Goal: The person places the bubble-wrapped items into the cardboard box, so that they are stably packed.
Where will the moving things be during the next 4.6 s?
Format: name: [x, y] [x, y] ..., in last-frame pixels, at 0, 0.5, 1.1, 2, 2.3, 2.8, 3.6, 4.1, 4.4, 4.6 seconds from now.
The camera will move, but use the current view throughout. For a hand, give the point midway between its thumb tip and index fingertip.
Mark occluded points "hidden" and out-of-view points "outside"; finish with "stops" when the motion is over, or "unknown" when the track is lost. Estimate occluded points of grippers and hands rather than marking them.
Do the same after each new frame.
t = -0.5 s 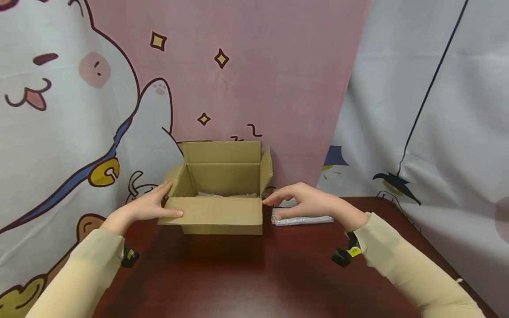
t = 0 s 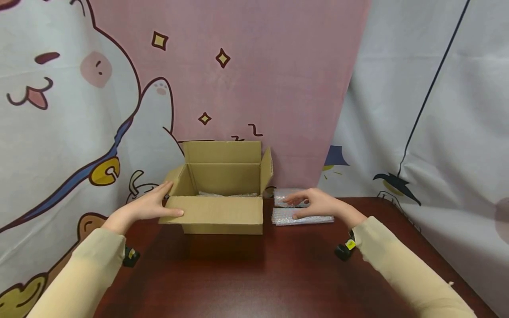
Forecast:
flat bubble-wrapped package: [302, 216] [302, 216] [302, 216] [301, 214] [300, 214] [301, 210] [302, 197] [308, 179] [309, 170] [308, 167]
right hand: [293, 210] [300, 209] [303, 212] [303, 217] [303, 217] [304, 215] [310, 199] [315, 182] [317, 173] [317, 170]

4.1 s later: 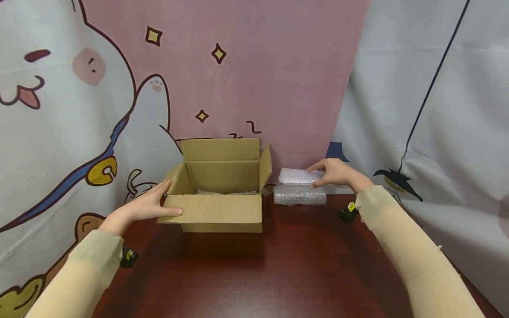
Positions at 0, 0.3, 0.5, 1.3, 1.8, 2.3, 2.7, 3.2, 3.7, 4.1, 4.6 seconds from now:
flat bubble-wrapped package: [307, 178] [308, 168] [307, 165] [297, 142] [266, 137] [237, 138] [221, 144] [207, 151] [206, 159] [208, 164] [212, 169]
right hand: [315, 180] [317, 171] [317, 167] [308, 143] [279, 139] [249, 138] [232, 145] [218, 152] [216, 160] [216, 165] [218, 170]

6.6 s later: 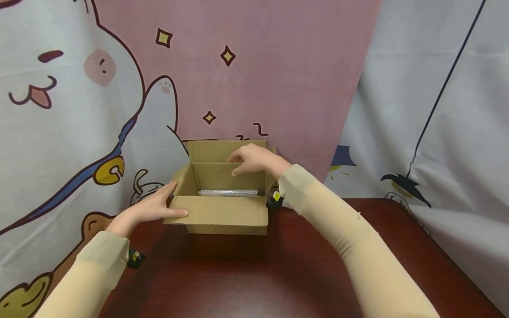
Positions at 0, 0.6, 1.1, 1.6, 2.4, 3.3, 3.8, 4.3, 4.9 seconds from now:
cylindrical bubble-wrapped package: [312, 200] [312, 200] [312, 200] [312, 200] [307, 194] stops
right hand: [235, 169] [279, 164] [304, 183] [309, 193] [307, 195] [303, 197] stops

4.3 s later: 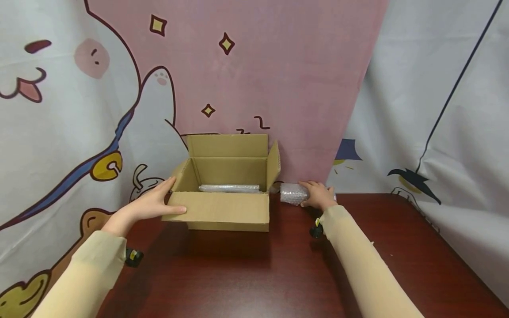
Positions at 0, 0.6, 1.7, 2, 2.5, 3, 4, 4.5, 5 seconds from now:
cylindrical bubble-wrapped package: [308, 194] [307, 194] [317, 185] [318, 182] [319, 173] [320, 161] [318, 141] [302, 130] hidden
right hand: [306, 194] [306, 194] [318, 184] [321, 180] [321, 171] [324, 159] [323, 139] [306, 128] unknown

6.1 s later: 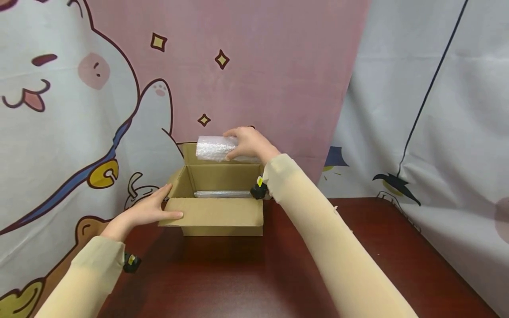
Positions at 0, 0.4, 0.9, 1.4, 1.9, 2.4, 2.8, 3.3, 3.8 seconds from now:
cylindrical bubble-wrapped package: [225, 149] [219, 158] [219, 166] [220, 173] [220, 182] [221, 187] [221, 189] [224, 191] [226, 191]
right hand: [229, 146] [223, 156] [222, 164] [222, 171] [223, 179] [225, 185] [223, 187] [224, 182] [225, 177]

